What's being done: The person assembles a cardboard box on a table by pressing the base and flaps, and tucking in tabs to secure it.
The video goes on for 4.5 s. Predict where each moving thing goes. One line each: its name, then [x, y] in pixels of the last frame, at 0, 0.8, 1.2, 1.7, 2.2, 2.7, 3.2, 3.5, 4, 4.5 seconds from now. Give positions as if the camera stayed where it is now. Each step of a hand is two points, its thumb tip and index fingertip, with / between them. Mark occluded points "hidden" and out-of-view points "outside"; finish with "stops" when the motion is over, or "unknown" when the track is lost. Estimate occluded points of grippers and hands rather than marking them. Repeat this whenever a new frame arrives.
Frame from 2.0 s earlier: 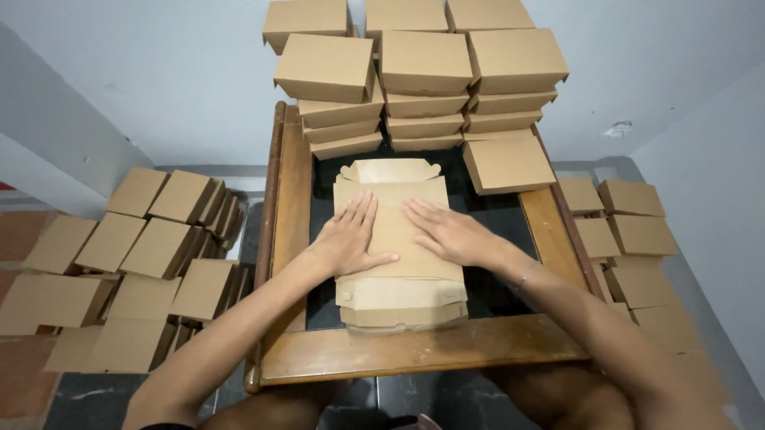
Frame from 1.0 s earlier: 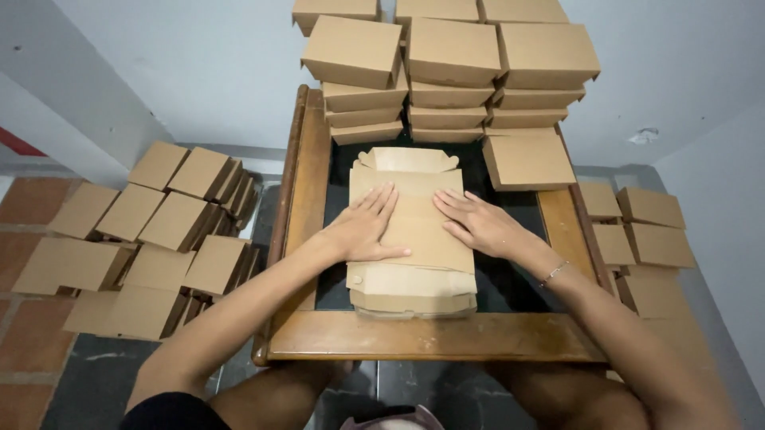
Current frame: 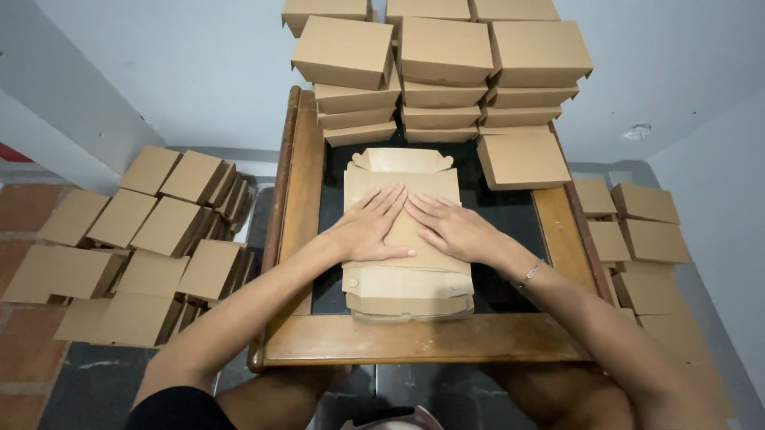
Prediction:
flat brown cardboard box blank: [405, 220] [405, 221] [403, 223] [410, 219] [442, 173] [432, 174] [432, 241] [411, 254] [420, 259] [421, 261]
left hand: [415, 259]/[406, 195] [408, 257]/[397, 195] [421, 252]/[409, 196] [423, 214]/[421, 186] [409, 153]/[413, 141] [402, 162]/[408, 148] [389, 168]/[397, 176] [402, 190]/[403, 170] [386, 202]/[399, 195] [390, 207]/[392, 190]
right hand: [418, 234]/[404, 208] [440, 227]/[431, 211] [428, 238]/[416, 212] [453, 224]/[445, 208] [479, 181]/[470, 190] [474, 183]/[468, 170] [482, 178]/[480, 170] [446, 203]/[445, 193] stops

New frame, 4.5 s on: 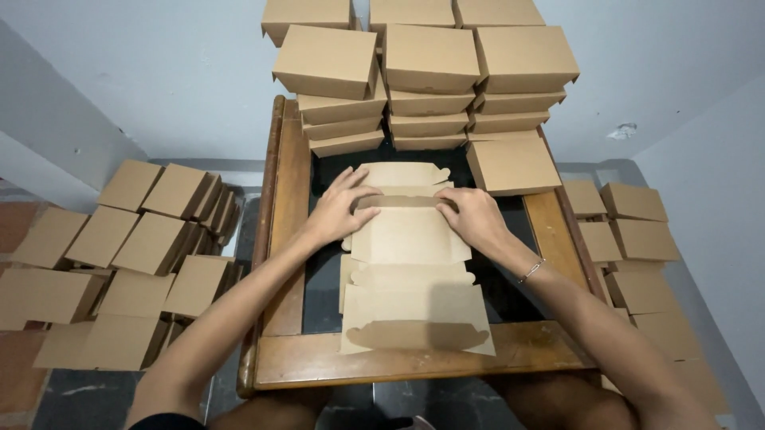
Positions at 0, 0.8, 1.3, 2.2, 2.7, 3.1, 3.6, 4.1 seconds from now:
left hand: [380, 213]/[381, 196] [409, 242]/[404, 209] [416, 270]/[416, 223] [393, 248]/[386, 212] [427, 257]/[424, 209] [410, 259]/[398, 208] [422, 263]/[405, 210] [395, 256]/[383, 207]
right hand: [439, 206]/[435, 202] [435, 225]/[436, 219] [439, 222]/[433, 220] [441, 227]/[431, 219] [444, 232]/[438, 225] [413, 237]/[401, 221] [434, 237]/[433, 228] [456, 237]/[450, 228]

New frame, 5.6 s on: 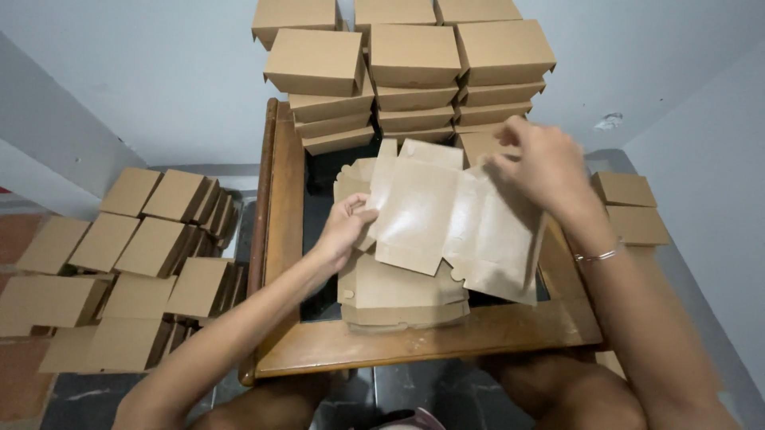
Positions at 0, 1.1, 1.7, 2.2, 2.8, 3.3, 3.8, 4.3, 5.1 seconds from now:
flat brown cardboard box blank: [454, 217] [443, 234] [444, 235] [442, 235] [444, 233] [443, 233] [447, 231] [446, 232] [433, 218]
left hand: [380, 216]/[384, 202] [378, 262]/[385, 240] [371, 248]/[385, 239] [369, 243]/[383, 237] [376, 256]/[384, 236] [391, 265]/[387, 218] [382, 267]/[390, 221] [378, 255]/[397, 232] [360, 252]/[352, 251]
right hand: [491, 165]/[497, 147] [404, 268]/[389, 262] [400, 267]/[381, 261] [385, 279]/[373, 263] [401, 277]/[392, 264] [407, 291]/[392, 265] [404, 284]/[389, 262] [413, 281]/[398, 263] [415, 257]/[423, 258]

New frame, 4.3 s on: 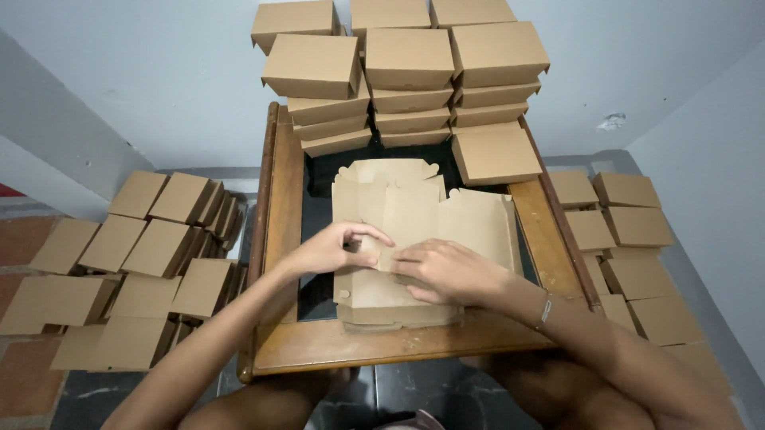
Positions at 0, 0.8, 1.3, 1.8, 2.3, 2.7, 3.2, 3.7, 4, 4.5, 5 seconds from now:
flat brown cardboard box blank: [442, 240] [430, 226] [428, 231] [432, 235] [433, 237] [433, 239] [435, 240] [433, 239] [435, 238] [438, 239] [426, 236]
left hand: [375, 263]/[393, 240] [358, 260]/[349, 259] [354, 265]/[352, 266] [377, 264]/[374, 270] [377, 262]/[374, 254] [376, 269]/[371, 255] [400, 282]/[387, 250] [403, 279]/[385, 242] [425, 279]/[409, 250] [437, 278]/[430, 277] [404, 255]/[410, 258]
right hand: [409, 289]/[395, 271] [413, 265]/[420, 266] [405, 271]/[418, 276] [418, 273]/[431, 268] [413, 280]/[407, 278] [442, 282]/[427, 280] [447, 282]/[430, 280] [445, 284]/[429, 279] [453, 296]/[432, 278] [456, 300]/[460, 287] [435, 261]/[443, 261]

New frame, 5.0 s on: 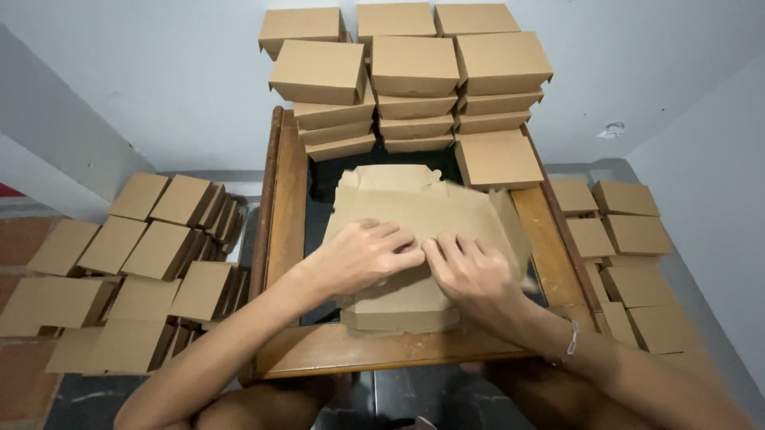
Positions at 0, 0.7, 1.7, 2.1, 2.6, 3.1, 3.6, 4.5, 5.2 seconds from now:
flat brown cardboard box blank: [427, 234] [389, 238] [385, 234] [383, 236] [384, 232] [382, 235] [383, 234] [370, 229] [365, 224]
left hand: [406, 252]/[411, 255] [391, 282]/[385, 281] [389, 274]/[389, 272] [383, 278]/[382, 277] [396, 294]/[390, 272] [410, 296]/[399, 278] [412, 290]/[403, 266] [395, 293]/[393, 267] [392, 245]/[390, 244]
right hand: [435, 259]/[444, 259] [410, 283]/[415, 278] [426, 266]/[414, 270] [436, 266]/[420, 270] [436, 263]/[422, 272] [439, 264]/[426, 273] [441, 274]/[426, 267] [423, 287]/[419, 266] [429, 258]/[427, 248]

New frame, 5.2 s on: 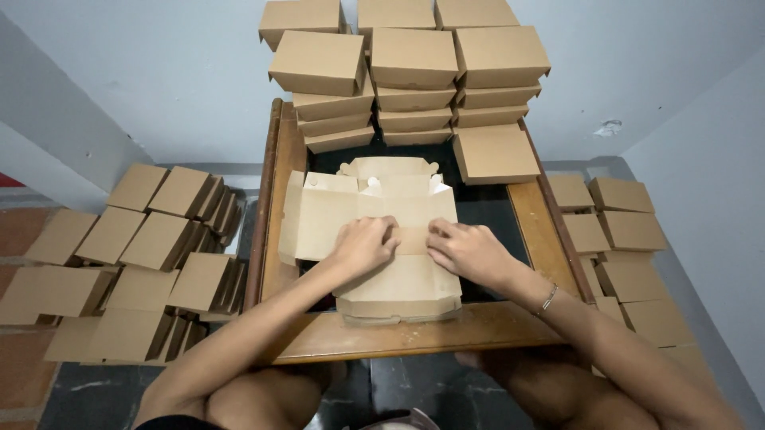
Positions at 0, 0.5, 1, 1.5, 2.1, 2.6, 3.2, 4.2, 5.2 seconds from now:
flat brown cardboard box blank: [368, 220] [364, 218] [364, 221] [366, 224] [367, 223] [367, 223] [371, 223] [354, 232] [359, 233]
left hand: [395, 241]/[393, 240] [391, 246]/[388, 250] [427, 279]/[413, 259] [400, 277]/[390, 259] [429, 285]/[419, 250] [415, 281]/[400, 267] [430, 288]/[421, 264] [399, 263]/[390, 259] [425, 253]/[420, 255]
right hand: [432, 255]/[430, 245] [401, 281]/[401, 258] [441, 275]/[438, 262] [423, 284]/[419, 264] [446, 279]/[436, 261] [449, 280]/[438, 261] [454, 276]/[442, 269] [430, 262]/[430, 264] [443, 267]/[455, 257]

